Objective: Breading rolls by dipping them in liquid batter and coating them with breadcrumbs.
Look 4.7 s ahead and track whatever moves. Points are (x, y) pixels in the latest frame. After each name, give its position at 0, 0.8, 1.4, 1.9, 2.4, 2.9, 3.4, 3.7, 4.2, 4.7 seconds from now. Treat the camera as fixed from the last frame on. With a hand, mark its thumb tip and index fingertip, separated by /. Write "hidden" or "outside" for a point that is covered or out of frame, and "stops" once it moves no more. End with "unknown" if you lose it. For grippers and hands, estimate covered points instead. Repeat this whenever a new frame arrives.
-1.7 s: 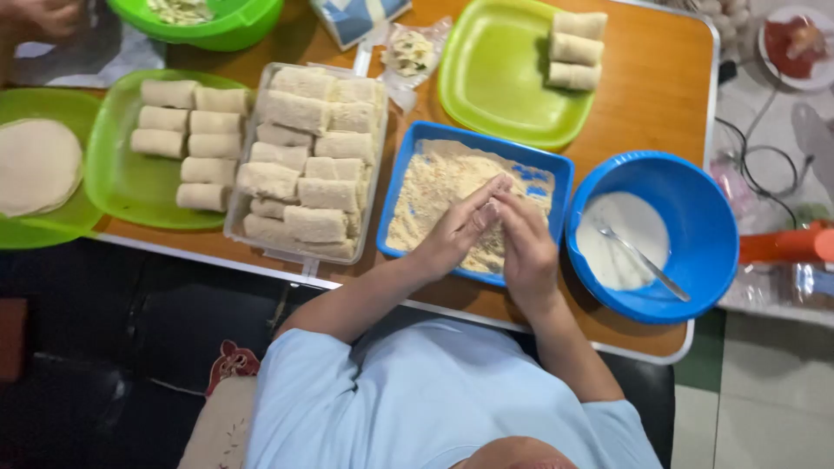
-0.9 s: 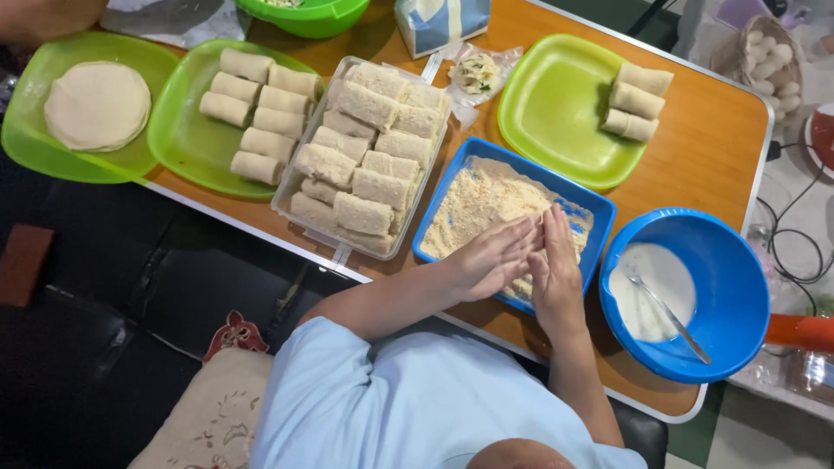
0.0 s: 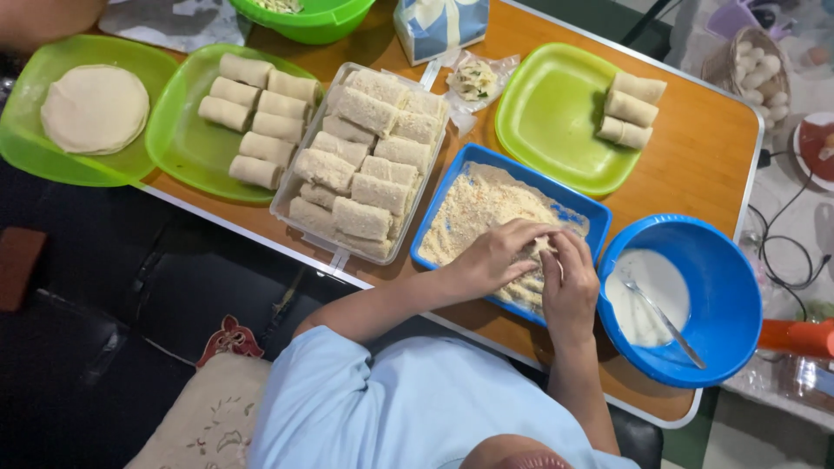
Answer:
breadcrumb-coated roll: (541, 246) (515, 227) (521, 230) (526, 233) (522, 227) (522, 227) (523, 227) (527, 234) (525, 225) (526, 233)
left hand: (537, 268)/(559, 225) (462, 262)/(474, 234) (502, 241)/(507, 230) (503, 248)/(513, 230) (475, 268)/(483, 224) (487, 247)/(487, 232) (500, 243)/(513, 222) (486, 259)/(501, 220) (479, 266)/(496, 201) (502, 239)/(517, 220)
right hand: (546, 249)/(553, 233) (491, 289)/(501, 260) (524, 252)/(519, 236) (519, 259)/(531, 230) (491, 291)/(513, 257) (508, 255)/(502, 247) (520, 257)/(530, 224) (523, 277)/(535, 257) (494, 279)/(496, 255) (523, 256)/(533, 228)

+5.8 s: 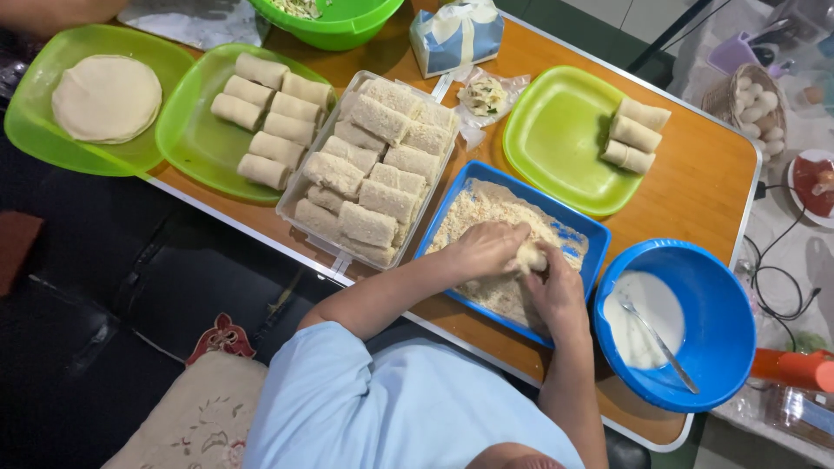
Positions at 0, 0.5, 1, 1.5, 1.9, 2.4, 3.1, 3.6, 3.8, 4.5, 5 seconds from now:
left hand: (514, 264)/(516, 237) (518, 258)/(507, 222) (471, 271)/(477, 248) (468, 261)/(484, 235) (469, 273)/(476, 245) (492, 255)/(505, 233) (488, 283)/(506, 245) (463, 300)/(465, 248) (459, 273)/(469, 251) (490, 278)/(509, 245) (486, 284)/(504, 248)
right hand: (528, 273)/(539, 243) (503, 311)/(525, 281) (514, 278)/(512, 265) (524, 291)/(525, 276) (490, 297)/(500, 270) (521, 270)/(519, 251) (498, 291)/(513, 250) (493, 314)/(515, 283) (483, 304)/(495, 275) (497, 289)/(518, 252) (490, 290)/(512, 250)

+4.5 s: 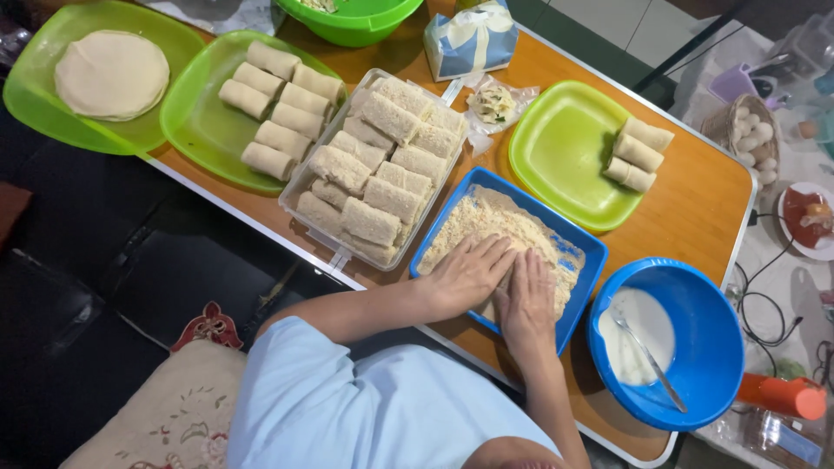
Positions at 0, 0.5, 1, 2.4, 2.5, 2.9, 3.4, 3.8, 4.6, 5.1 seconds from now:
left hand: (492, 278)/(513, 247) (488, 284)/(508, 250) (469, 284)/(481, 258) (487, 285)/(510, 252) (477, 298)/(507, 255) (481, 284)/(493, 224) (459, 262)/(469, 252) (486, 273)/(509, 246) (471, 296)/(472, 251) (469, 284)/(480, 263)
right hand: (498, 290)/(522, 254) (491, 290)/(516, 252) (502, 316)/(521, 298) (488, 299)/(514, 259) (485, 300)/(514, 258) (515, 300)/(564, 264) (525, 299)/(528, 293) (496, 288)/(518, 250) (497, 316)/(520, 298) (494, 299)/(496, 281)

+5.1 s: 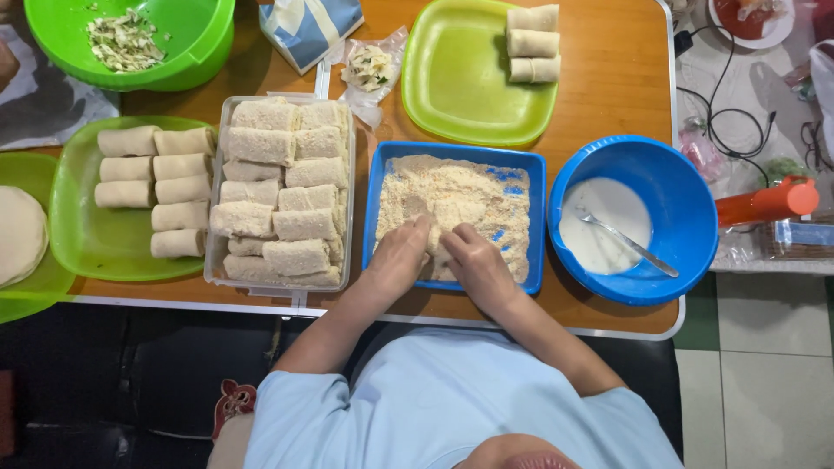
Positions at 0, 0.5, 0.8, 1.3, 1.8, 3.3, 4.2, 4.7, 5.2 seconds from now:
left hand: (424, 252)/(423, 228) (426, 221)/(437, 196) (440, 232)/(428, 186) (446, 230)/(444, 190) (445, 227)/(447, 209) (454, 223)/(453, 192) (448, 230)/(429, 181) (457, 225)/(455, 191) (461, 233)/(469, 192)
right hand: (450, 256)/(442, 240) (477, 224)/(468, 191) (453, 228)/(464, 184) (458, 230)/(459, 195) (459, 242)/(464, 209) (469, 217)/(476, 194) (466, 235)/(480, 185) (465, 232)/(470, 194) (476, 235)/(466, 209)

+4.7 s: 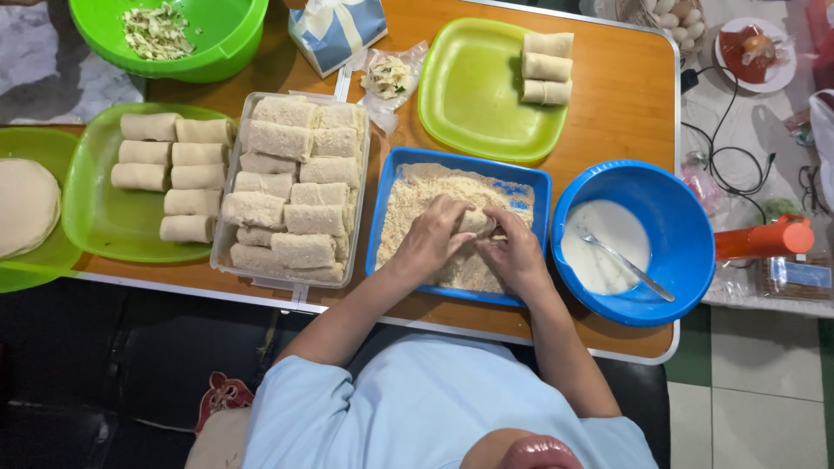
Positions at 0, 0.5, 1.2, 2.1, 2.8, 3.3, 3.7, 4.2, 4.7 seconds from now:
breadcrumb-coated roll: (474, 221) (473, 232) (453, 226) (442, 229) (292, 159) (282, 158) (282, 165) stops
left hand: (470, 239)/(470, 206) (476, 246)/(488, 207) (463, 236)/(465, 209) (461, 232)/(459, 212) (298, 159)/(290, 141) (282, 152)/(269, 142) (282, 159)/(254, 140) (432, 214)/(430, 188) (454, 242)/(468, 207)
right hand: (477, 246)/(485, 209) (487, 250)/(480, 224) (495, 232)/(495, 224) (499, 235)/(499, 227) (486, 242)/(483, 229) (479, 245)/(475, 233) (474, 249)/(471, 239) (481, 246)/(489, 244) (464, 248)/(469, 207)

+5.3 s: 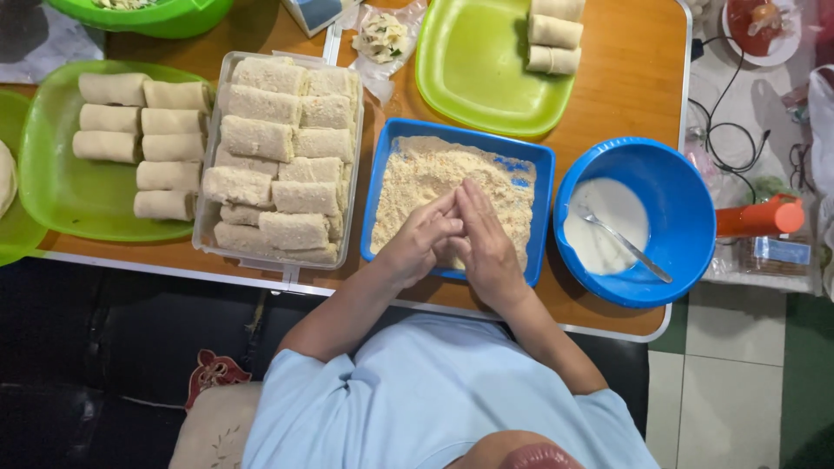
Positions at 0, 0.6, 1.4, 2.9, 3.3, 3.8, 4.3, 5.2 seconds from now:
left hand: (458, 223)/(473, 187) (453, 225)/(462, 182) (455, 225)/(465, 182) (462, 238)/(464, 163) (467, 241)/(470, 173) (467, 220)/(451, 216) stops
right hand: (455, 238)/(462, 189) (452, 234)/(462, 187) (450, 242)/(459, 191) (463, 244)/(456, 225) (471, 241)/(472, 233) (474, 229)/(478, 219) (473, 231)/(479, 225) (481, 227)/(475, 215)

